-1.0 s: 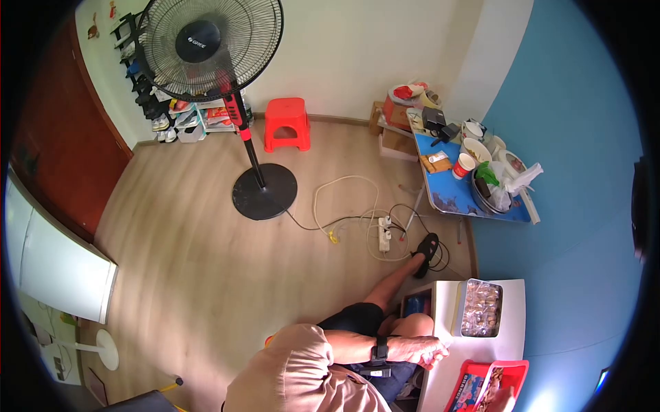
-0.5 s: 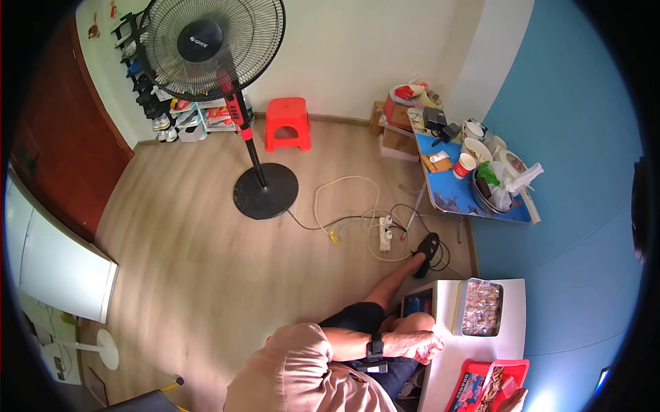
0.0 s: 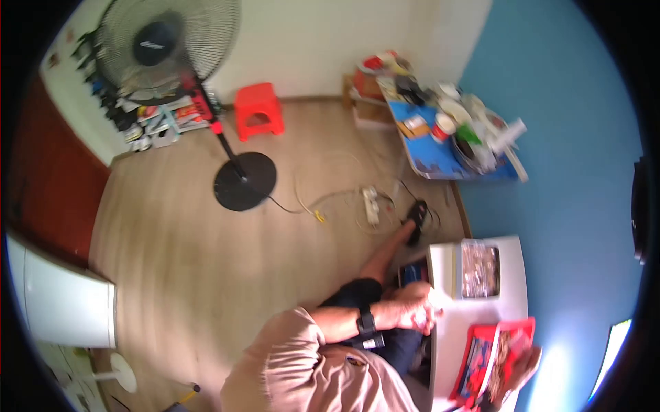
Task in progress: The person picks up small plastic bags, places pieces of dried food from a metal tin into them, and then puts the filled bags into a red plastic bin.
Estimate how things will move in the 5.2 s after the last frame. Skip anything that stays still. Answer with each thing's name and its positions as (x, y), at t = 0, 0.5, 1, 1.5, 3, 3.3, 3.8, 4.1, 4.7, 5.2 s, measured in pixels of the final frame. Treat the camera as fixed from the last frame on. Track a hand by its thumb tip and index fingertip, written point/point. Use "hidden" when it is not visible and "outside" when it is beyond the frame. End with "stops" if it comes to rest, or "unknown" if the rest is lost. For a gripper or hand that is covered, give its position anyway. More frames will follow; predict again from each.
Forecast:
stack of small clear plastic bags: (437, 303) (412, 324) (403, 328) (395, 333) (402, 333) (393, 341) (389, 345) (394, 341) (408, 356) (431, 382)
left hand: (439, 308)/(438, 314) (408, 325)/(423, 323) (409, 319)/(419, 328) (408, 330)/(413, 341) (403, 340)/(406, 343) (398, 349)/(402, 353) (393, 350)/(400, 358) (396, 342)/(400, 347) (408, 362)/(408, 362) (435, 382)/(432, 386)
right hand: (531, 345)/(528, 348) (431, 314)/(433, 311) (417, 327)/(420, 317) (414, 330)/(416, 327) (418, 331)/(427, 315) (404, 338)/(406, 326) (402, 343)/(405, 337) (406, 342)/(408, 341) (419, 360)/(418, 357) (429, 399)/(432, 391)

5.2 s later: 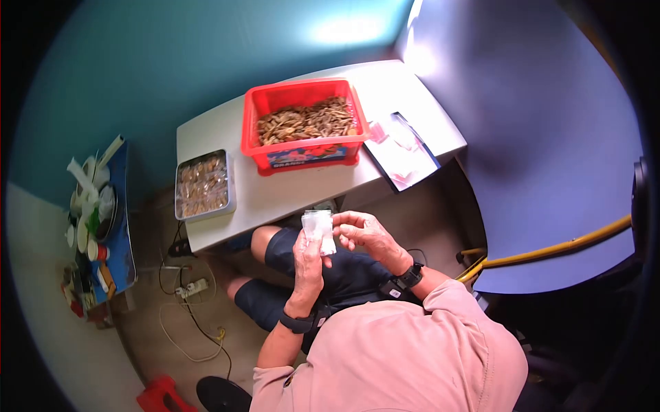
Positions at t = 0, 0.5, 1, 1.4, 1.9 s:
stack of small clear plastic bags: (319, 231) (405, 192) (443, 180) (433, 181) (425, 181)
left hand: (316, 230)/(325, 225) (408, 194)/(401, 195) (419, 168)/(414, 154) (409, 166)/(407, 164) (412, 165)/(408, 165)
right hand: (341, 227)/(333, 220) (410, 195)/(409, 197) (450, 181)/(444, 175) (440, 182)/(435, 176) (428, 178)/(430, 181)

